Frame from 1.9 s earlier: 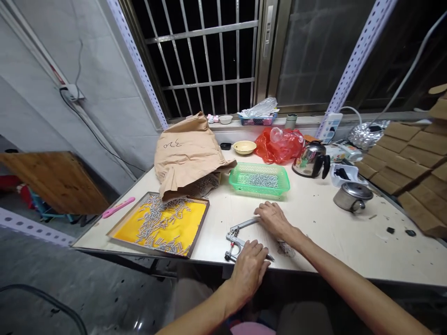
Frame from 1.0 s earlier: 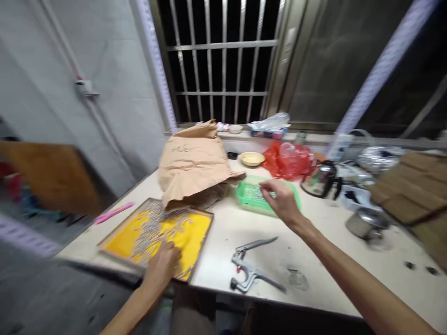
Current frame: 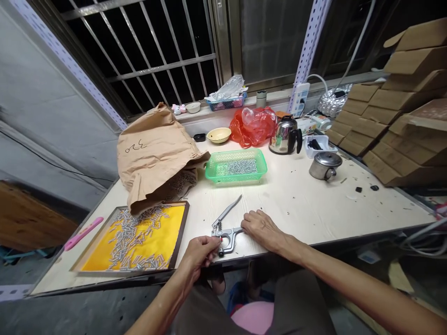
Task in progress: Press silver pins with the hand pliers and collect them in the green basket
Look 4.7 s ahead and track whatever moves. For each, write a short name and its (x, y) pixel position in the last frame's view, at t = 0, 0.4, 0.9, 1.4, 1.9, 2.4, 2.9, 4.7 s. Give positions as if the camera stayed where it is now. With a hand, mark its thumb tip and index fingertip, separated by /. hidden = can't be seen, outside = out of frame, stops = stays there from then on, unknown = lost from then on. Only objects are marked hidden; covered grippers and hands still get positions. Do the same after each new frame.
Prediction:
silver hand pliers: (230, 228) (231, 227) (231, 228) (231, 230) (230, 230) (231, 229) (240, 228) (222, 244)
left hand: (224, 238)/(217, 248) (226, 237)/(220, 248) (230, 242)/(220, 252) (231, 242)/(220, 253) (230, 243)/(220, 253) (226, 237)/(224, 234) (242, 233)/(240, 212) unknown
right hand: (246, 226)/(247, 230) (251, 228)/(247, 232) (251, 230)/(247, 232) (246, 235)/(234, 205) (245, 234)/(232, 208) (242, 232)/(242, 216) (253, 235)/(246, 215) (221, 232)/(223, 235)

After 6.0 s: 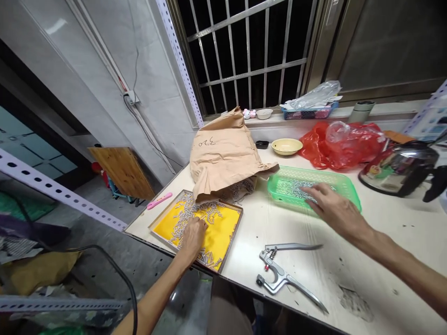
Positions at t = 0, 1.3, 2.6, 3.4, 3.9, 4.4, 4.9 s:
silver hand pliers: (284, 271) (291, 256) (297, 259) (306, 259) (288, 262) (288, 267) (283, 273)
left hand: (206, 225)/(207, 230) (286, 270)/(274, 274) (297, 267)/(303, 245) (311, 262)/(306, 258) (321, 299)/(333, 292) (316, 311)/(321, 306) (330, 327)/(333, 316)
right hand: (309, 202)/(302, 193) (310, 266)/(311, 271) (307, 275)/(307, 249) (315, 263)/(318, 262) (319, 243)/(321, 245) (262, 274)/(266, 278) (258, 274)/(256, 281)

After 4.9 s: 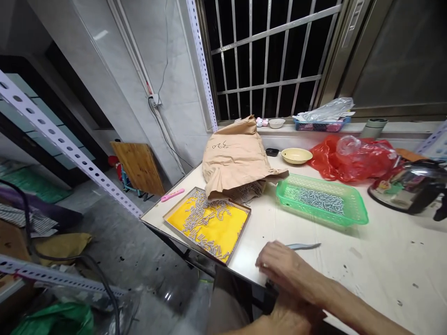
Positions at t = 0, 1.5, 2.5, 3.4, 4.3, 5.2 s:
silver hand pliers: (286, 267) (289, 262) (286, 261) (299, 261) (299, 261) (290, 268)
left hand: (329, 322)/(332, 314) (283, 264)/(272, 272) (288, 271)/(271, 275) (307, 272)/(312, 257) (312, 274)/(313, 262) outside/(324, 309)
right hand: (264, 263)/(262, 269) (322, 285)/(319, 288) (316, 289)/(306, 239) (316, 278)/(317, 267) (313, 273)/(315, 262) (266, 273)/(271, 277)

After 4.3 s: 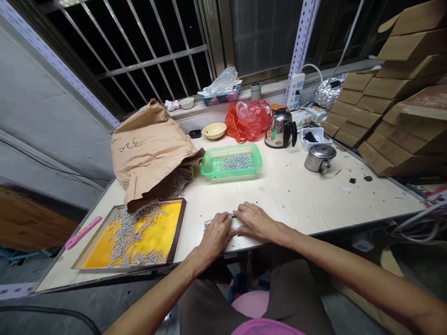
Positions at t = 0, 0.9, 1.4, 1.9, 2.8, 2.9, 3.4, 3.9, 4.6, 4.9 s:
silver hand pliers: (229, 225) (227, 234) (225, 240) (223, 243) (222, 237) (222, 237) (221, 235) (224, 228) stops
left hand: (236, 230)/(236, 220) (255, 265)/(251, 247) (245, 268)/(241, 247) unknown
right hand: (235, 229)/(237, 220) (205, 254)/(210, 254) (191, 226)/(188, 225) (234, 185)/(232, 175) (241, 244)/(235, 242) (241, 244)/(235, 242) (241, 241)/(238, 242) (247, 226)/(246, 230) (248, 226)/(247, 229) (242, 234)/(236, 211)

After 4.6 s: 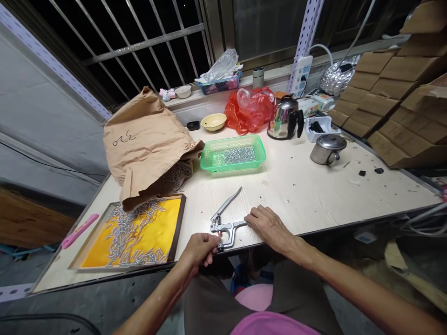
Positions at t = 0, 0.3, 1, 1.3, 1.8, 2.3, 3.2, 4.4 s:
silver hand pliers: (228, 222) (228, 224) (227, 226) (227, 226) (237, 222) (236, 220) (226, 237) (224, 232)
left hand: (224, 237)/(216, 249) (226, 238)/(218, 249) (225, 238)/(217, 249) (222, 236)/(218, 243) (240, 228)/(241, 210) (241, 224)/(241, 224) (249, 247)/(248, 249) (130, 236)/(137, 232)
right hand: (251, 222)/(250, 226) (245, 232)/(238, 207) (242, 228)/(237, 205) (243, 228)/(244, 213) (248, 231)/(243, 211) (246, 222)/(247, 221) (251, 198)/(251, 199) (192, 241)/(184, 246)

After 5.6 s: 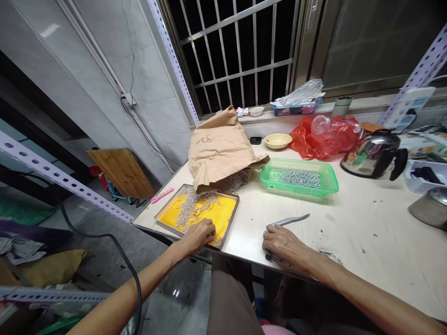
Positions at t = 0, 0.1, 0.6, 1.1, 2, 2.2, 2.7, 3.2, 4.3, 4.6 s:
silver hand pliers: (284, 237) (281, 236) (286, 234) (286, 234) (284, 231) (283, 228) (281, 226) (288, 228) (287, 232) (285, 232)
left hand: (213, 237)/(214, 239) (213, 237)/(213, 239) (228, 223)/(227, 222) (275, 234)/(269, 238) (273, 235)/(269, 239) (271, 233)/(266, 237) (270, 233)/(262, 237) (281, 232)/(270, 238) (286, 248)/(274, 248) (287, 248)/(274, 248)
right hand: (271, 250)/(271, 255) (269, 247)/(269, 253) (301, 166)/(297, 164) unknown

